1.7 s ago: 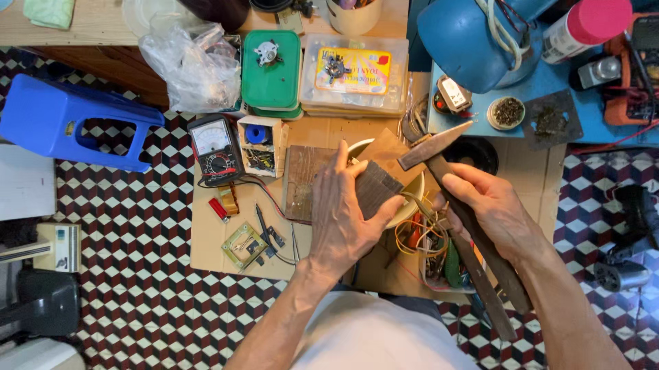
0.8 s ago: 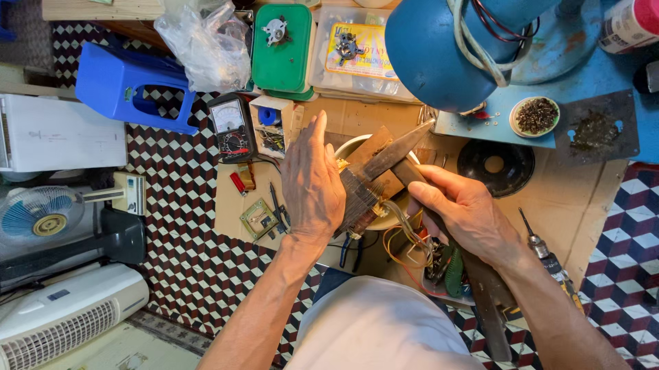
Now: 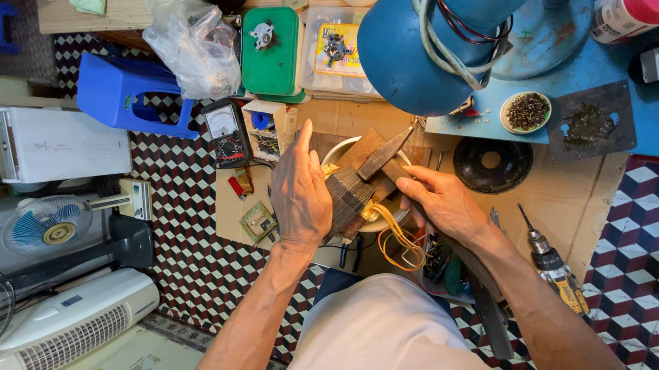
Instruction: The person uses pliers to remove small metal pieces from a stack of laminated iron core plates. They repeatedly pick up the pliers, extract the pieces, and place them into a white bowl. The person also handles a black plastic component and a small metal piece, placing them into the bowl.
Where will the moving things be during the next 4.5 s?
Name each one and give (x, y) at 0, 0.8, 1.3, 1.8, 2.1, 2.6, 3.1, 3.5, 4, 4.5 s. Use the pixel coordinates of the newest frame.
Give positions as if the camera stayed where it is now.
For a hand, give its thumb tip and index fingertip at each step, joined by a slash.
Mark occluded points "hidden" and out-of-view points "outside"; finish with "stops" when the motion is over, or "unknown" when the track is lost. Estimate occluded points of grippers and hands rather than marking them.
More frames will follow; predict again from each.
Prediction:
hammer with wooden handle: (428, 209) (425, 210) (426, 215) (422, 217) (418, 212) (414, 211) (416, 205) (425, 211) (428, 215) (418, 207)
laminated transformer with yellow wires: (347, 198) (343, 203) (330, 212) (327, 214) (325, 214) (325, 214) (332, 210) (345, 200) stops
left hand: (316, 155)/(307, 123) (314, 162)/(305, 129) (307, 165)/(295, 132) (311, 164)/(293, 130) (307, 167)/(290, 129) (308, 170)/(289, 130) (310, 163)/(294, 127) (312, 160)/(304, 123) stops
right hand: (401, 184)/(397, 196) (395, 187)/(402, 205) (395, 196)/(390, 203) (390, 192)/(386, 200) (385, 181)/(383, 192) (382, 181)/(378, 185) (382, 173)/(388, 193) (393, 180)/(394, 196) (395, 186)/(396, 201) (386, 180)/(386, 196)

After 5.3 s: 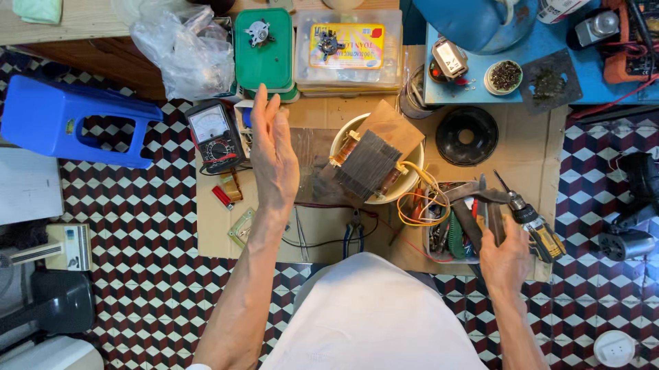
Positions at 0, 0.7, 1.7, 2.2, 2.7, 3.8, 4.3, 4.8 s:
hammer with wooden handle: (496, 228) (479, 236) stops
laminated transformer with yellow wires: (368, 164) (368, 164) (368, 164) (369, 150) (357, 140) (339, 250) (315, 206) (304, 181)
flat wooden block: (379, 142) (379, 142) (385, 127) (370, 140) (362, 137) (271, 188) (325, 159) (325, 159)
left hand: (278, 117)/(262, 88) (299, 177)/(278, 143) (326, 164)/(339, 159) (327, 166)/(337, 161) (337, 166)/(346, 162) (252, 209)/(254, 204) (300, 202)/(294, 199) (279, 231)/(286, 224)
right hand: (486, 229)/(505, 215) (451, 237)/(481, 221) (411, 93)/(405, 92) (355, 185)/(385, 99) (341, 177)/(354, 90) (313, 274)/(338, 223) (289, 231)/(302, 183) (287, 200)/(290, 159)

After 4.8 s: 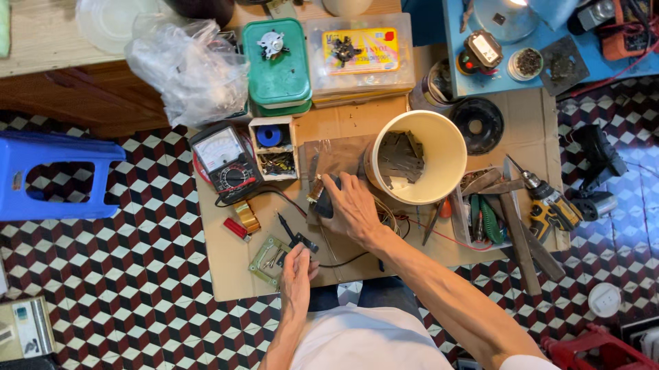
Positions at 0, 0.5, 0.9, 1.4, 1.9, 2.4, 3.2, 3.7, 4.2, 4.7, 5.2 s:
left hand: (304, 253)/(304, 246) (309, 235)/(319, 233) (325, 235)/(331, 231) (328, 229)/(335, 227) (322, 242)/(328, 239) (328, 237)/(333, 235) (335, 235)/(339, 234) (337, 233)/(341, 234) stops
right hand: (322, 216)/(323, 173) (420, 158)/(426, 151) (400, 159)/(404, 159) (393, 170)/(385, 149) (387, 170)/(376, 147) (391, 176)/(400, 142) (392, 169)/(390, 137) (394, 169)/(391, 145) (399, 158)/(395, 147) (383, 179)/(389, 160) (382, 178)/(391, 170)

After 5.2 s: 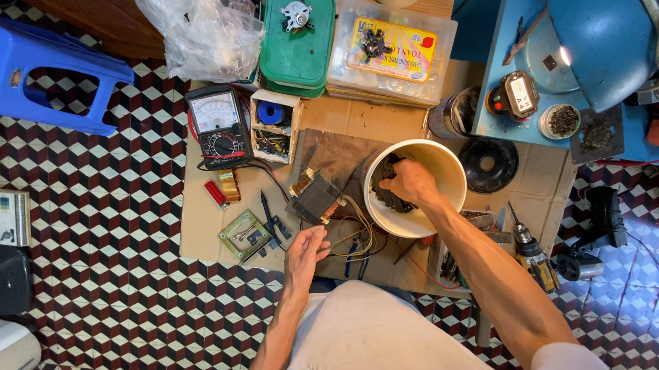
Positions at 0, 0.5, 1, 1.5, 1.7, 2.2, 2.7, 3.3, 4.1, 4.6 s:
thick stack of dark iron strips: (392, 183) (390, 172) (406, 169) (420, 177) (469, 206) (468, 233) (455, 238) (438, 228) (444, 246) (441, 233)
left hand: (318, 230)/(323, 230) (325, 231)/(331, 229) (355, 216)/(351, 204) (381, 199)/(377, 168) (392, 187)/(382, 164) (435, 174)/(455, 181) (431, 183)/(444, 186) (415, 182)/(422, 183) (422, 182)/(446, 201) (419, 177)/(436, 183)
right hand: (380, 185)/(394, 178) (382, 173)/(394, 170) (379, 178)/(397, 160) (406, 177)/(412, 174) (434, 191)/(431, 184) (459, 203)/(448, 202) (481, 199)/(466, 203) (463, 214)/(456, 205) (456, 179)/(451, 173) (459, 215)/(439, 199)

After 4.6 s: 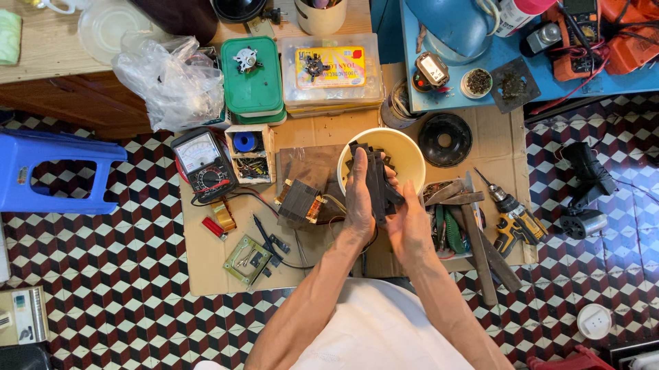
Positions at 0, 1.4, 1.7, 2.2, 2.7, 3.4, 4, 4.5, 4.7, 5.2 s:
thick stack of dark iron strips: (375, 182) (378, 179) (386, 176) (387, 180) (386, 184) (384, 189) (403, 207) (399, 204) (402, 200) (380, 181)
left hand: (359, 153)/(382, 160) (378, 159)/(391, 158) (395, 164)/(380, 153) (374, 160)/(372, 150) (366, 159)/(369, 149) (361, 166)/(369, 157) (385, 179)/(390, 175) (388, 182)/(383, 173) (390, 185)/(385, 174) (364, 169)/(359, 161)
right hand: (412, 181)/(394, 175) (374, 198)/(383, 170) (384, 196)/(392, 176) (387, 193)/(394, 170) (383, 198)/(394, 173) (401, 190)/(404, 182) (422, 208)/(423, 204) (433, 188)/(418, 181) (434, 181)/(413, 181) (390, 197)/(401, 169)

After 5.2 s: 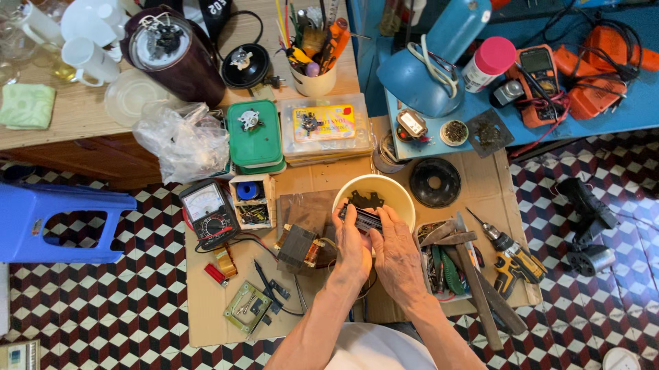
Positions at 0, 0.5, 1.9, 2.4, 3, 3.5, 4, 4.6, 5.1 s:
thick stack of dark iron strips: (364, 219) (349, 208) (325, 117) (323, 127) stops
small bunch of dark iron strips: (364, 201) (364, 201) (364, 201) (346, 212) (348, 218) (351, 223) (349, 227) (341, 222) (359, 215)
left hand: (350, 208)/(346, 200) (340, 191)/(334, 181) (283, 214)/(273, 206) (326, 236)/(314, 224) (332, 240)/(326, 228) stops
right hand: (372, 234)/(381, 207) (355, 227)/(360, 199) (318, 131)/(338, 118) (358, 213)/(367, 214) (351, 221)/(364, 208) (366, 222)/(367, 220) (362, 221)/(367, 218) (345, 234)/(352, 213) (364, 223)/(369, 218)

